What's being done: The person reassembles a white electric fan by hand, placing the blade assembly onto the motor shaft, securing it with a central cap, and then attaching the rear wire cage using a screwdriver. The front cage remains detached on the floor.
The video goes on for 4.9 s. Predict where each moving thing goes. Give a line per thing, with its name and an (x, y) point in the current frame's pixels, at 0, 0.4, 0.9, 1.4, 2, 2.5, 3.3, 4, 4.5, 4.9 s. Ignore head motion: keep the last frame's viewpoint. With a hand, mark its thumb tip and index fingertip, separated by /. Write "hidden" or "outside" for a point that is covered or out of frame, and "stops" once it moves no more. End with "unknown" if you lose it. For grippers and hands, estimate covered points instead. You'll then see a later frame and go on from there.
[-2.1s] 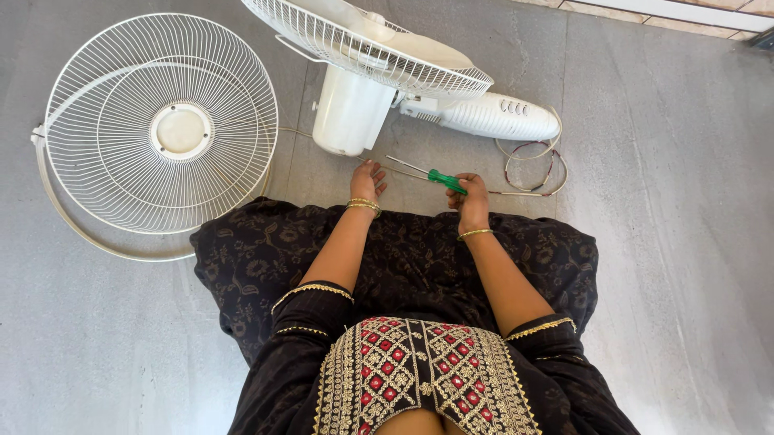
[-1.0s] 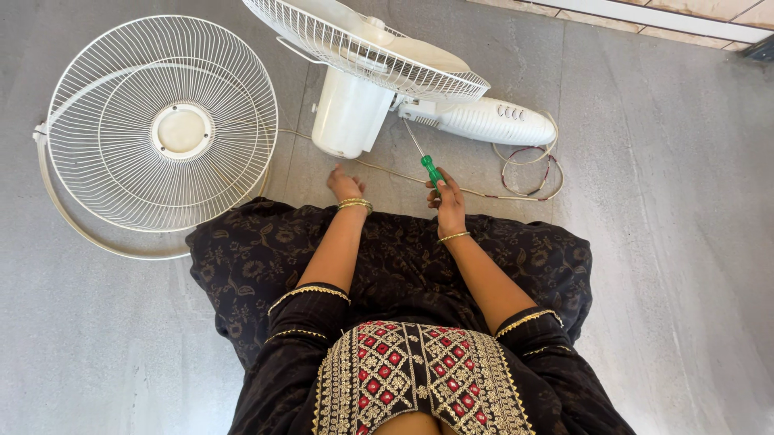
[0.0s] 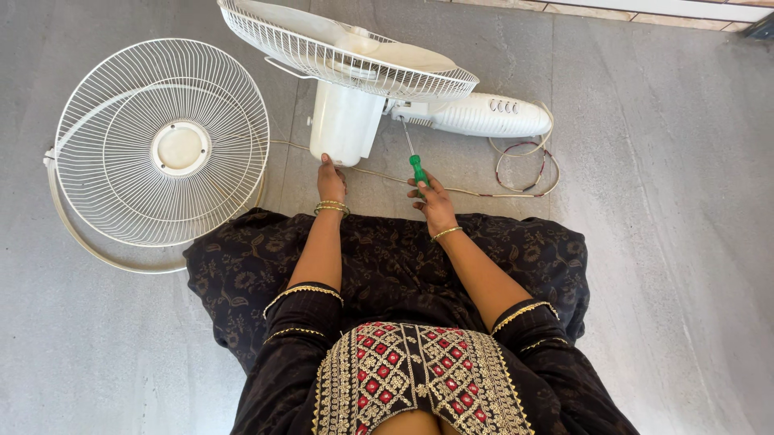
green-handled screwdriver: (415, 161) (425, 161) (433, 162) (435, 161) (438, 162) (440, 148) (430, 147) (435, 149) (438, 145) (432, 146)
white electric fan body: (376, 91) (399, 96) (416, 84) stops
left hand: (322, 155)/(338, 171) (366, 169)/(377, 183) (398, 182)/(408, 187) (408, 185)/(418, 192) (404, 188)/(407, 192) (427, 160)/(424, 160) (433, 133)/(433, 144) (433, 138)/(427, 154) (445, 145)/(432, 158) (436, 139)/(430, 151)
right hand: (420, 182)/(418, 170) (427, 180)/(424, 171) (440, 178)/(430, 173) (441, 177)/(429, 171) (435, 177)/(438, 166) (436, 160)/(449, 142) (438, 158)/(423, 169) (440, 163)/(431, 171) (430, 168)/(449, 154) (442, 158)/(429, 169)

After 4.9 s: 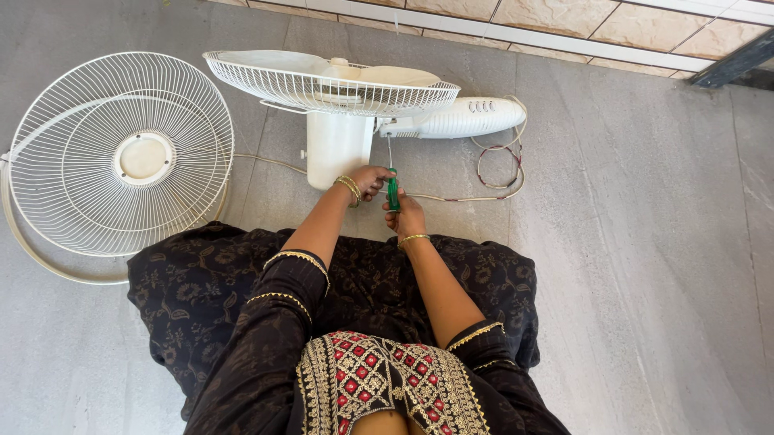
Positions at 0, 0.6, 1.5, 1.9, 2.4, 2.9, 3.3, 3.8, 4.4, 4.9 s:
left hand: (395, 170)/(390, 181) (395, 177)/(382, 186) (388, 191)/(386, 197) (396, 215)/(400, 218) (402, 212)/(399, 224) (395, 207)/(400, 222) (396, 210)/(396, 218) (389, 202)/(396, 212) (389, 212)/(400, 224) (391, 210)/(400, 222)
right hand: (401, 188)/(390, 198) (392, 199)/(388, 204) (394, 198)/(405, 200) (397, 192)/(404, 182) (406, 193)/(401, 194) (403, 206)/(400, 208) (402, 200)/(406, 200) (398, 201)/(397, 200) (392, 204)/(390, 206) (402, 193)/(396, 199)

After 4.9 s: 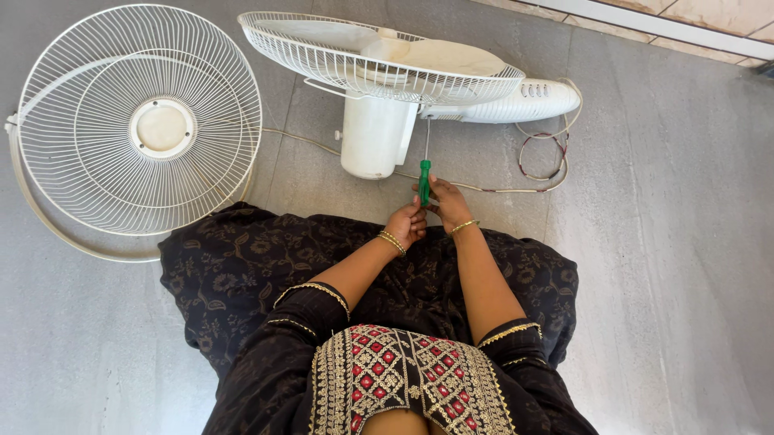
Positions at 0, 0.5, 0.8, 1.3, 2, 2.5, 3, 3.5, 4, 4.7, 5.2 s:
left hand: (416, 194)/(424, 208) (419, 189)/(425, 206) (416, 190)/(426, 203) (421, 193)/(428, 206) (417, 195)/(418, 208) (418, 196)/(418, 208) (411, 192)/(413, 203) (421, 195)/(427, 201) (426, 210)/(431, 203) (420, 197)/(419, 192) (413, 197)/(415, 194)
right hand: (431, 177)/(423, 183) (419, 183)/(427, 178) (425, 181)/(418, 183) (435, 178)/(422, 181) (425, 185)/(416, 189) (430, 182)/(417, 191) (427, 184)/(417, 186) (433, 177)/(438, 183) (427, 181)/(436, 166) (413, 187)/(408, 186) (409, 183)/(413, 175)

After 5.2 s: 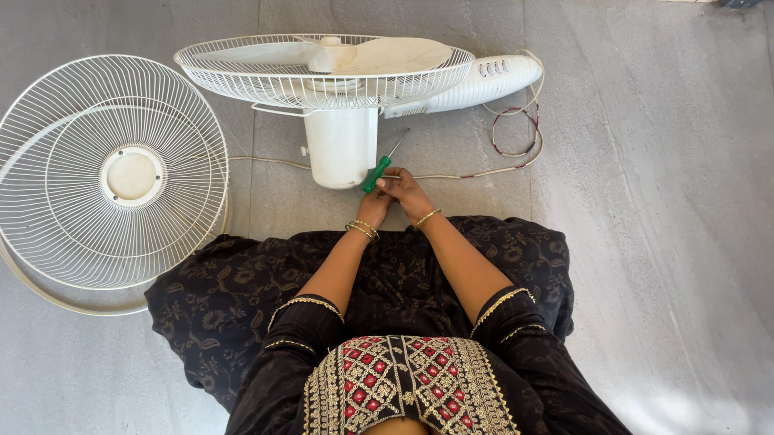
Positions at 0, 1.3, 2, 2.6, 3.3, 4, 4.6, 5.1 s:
green-handled screwdriver: (385, 163) (396, 158) (390, 159) (389, 157) (388, 157) (395, 155) (391, 154) (393, 147)
left hand: (393, 193)/(394, 190) (384, 194)/(379, 176) (372, 183)/(376, 178) (374, 183)/(379, 180) (374, 182)/(378, 179) (388, 162)/(386, 173) (392, 144)/(398, 159) (398, 142)/(392, 157)
right hand: (380, 182)/(385, 172) (388, 171)/(396, 180) (386, 178)/(388, 181) (385, 176)/(385, 181) (385, 177)/(386, 181) (397, 179)/(403, 171) (387, 173)/(403, 166) (400, 171)/(410, 155)

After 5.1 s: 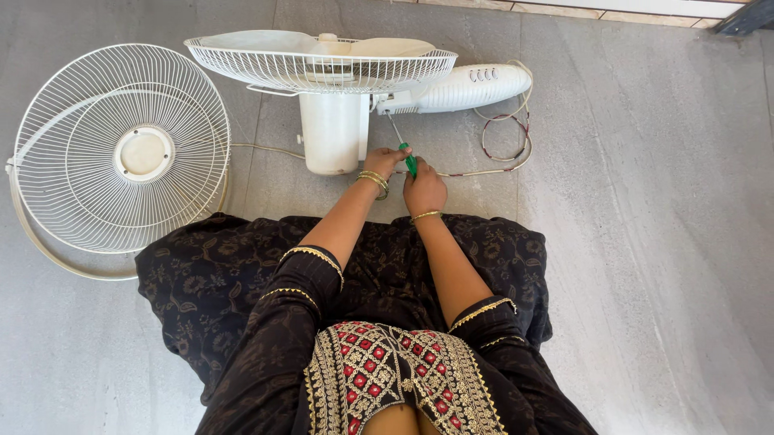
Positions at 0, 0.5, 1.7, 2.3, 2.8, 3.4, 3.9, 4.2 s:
left hand: (409, 145)/(401, 160) (407, 143)/(399, 161) (405, 144)/(401, 157) (383, 194)/(388, 192) (367, 192)/(372, 191) (372, 190)/(377, 189) stops
right hand: (409, 173)/(419, 158) (409, 170)/(403, 174) (415, 168)/(405, 173) (430, 161)/(411, 168) (421, 163)/(410, 169) (417, 162)/(408, 163) stops

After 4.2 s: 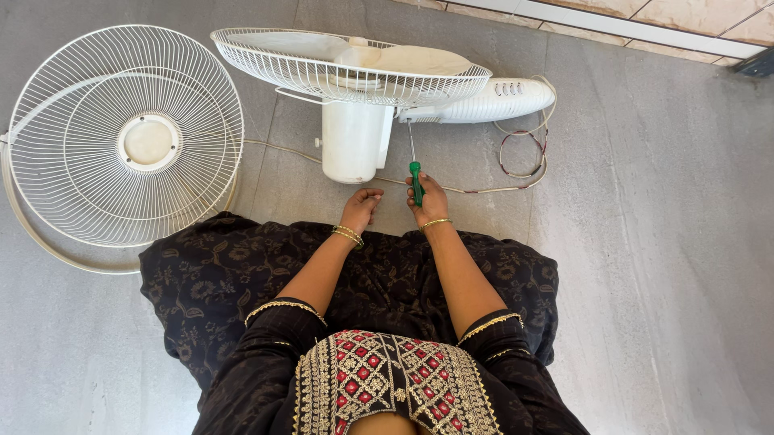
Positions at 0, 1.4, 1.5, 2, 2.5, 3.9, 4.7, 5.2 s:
green-handled screwdriver: (415, 167) (407, 185) (401, 190) (410, 183) (526, 192) (493, 184) (572, 148) (562, 160)
round white wire fan cage: (140, 139) (140, 139) (140, 139) (140, 139) (140, 139) (176, 108) (119, 18) (398, 124)
left hand: (378, 196)/(383, 195) (369, 186)/(384, 190) (372, 184)/(391, 189) (392, 175)/(405, 176) (294, 145)/(287, 133) (226, 165)/(232, 171) (227, 182)/(189, 154) (284, 181)/(278, 155)
right hand: (422, 175)/(414, 174) (405, 201)/(415, 195) (394, 206)/(398, 200) (404, 198)/(409, 197) (516, 178)/(520, 186) (497, 163)/(500, 167) (541, 164)/(576, 151) (564, 178)/(579, 168)

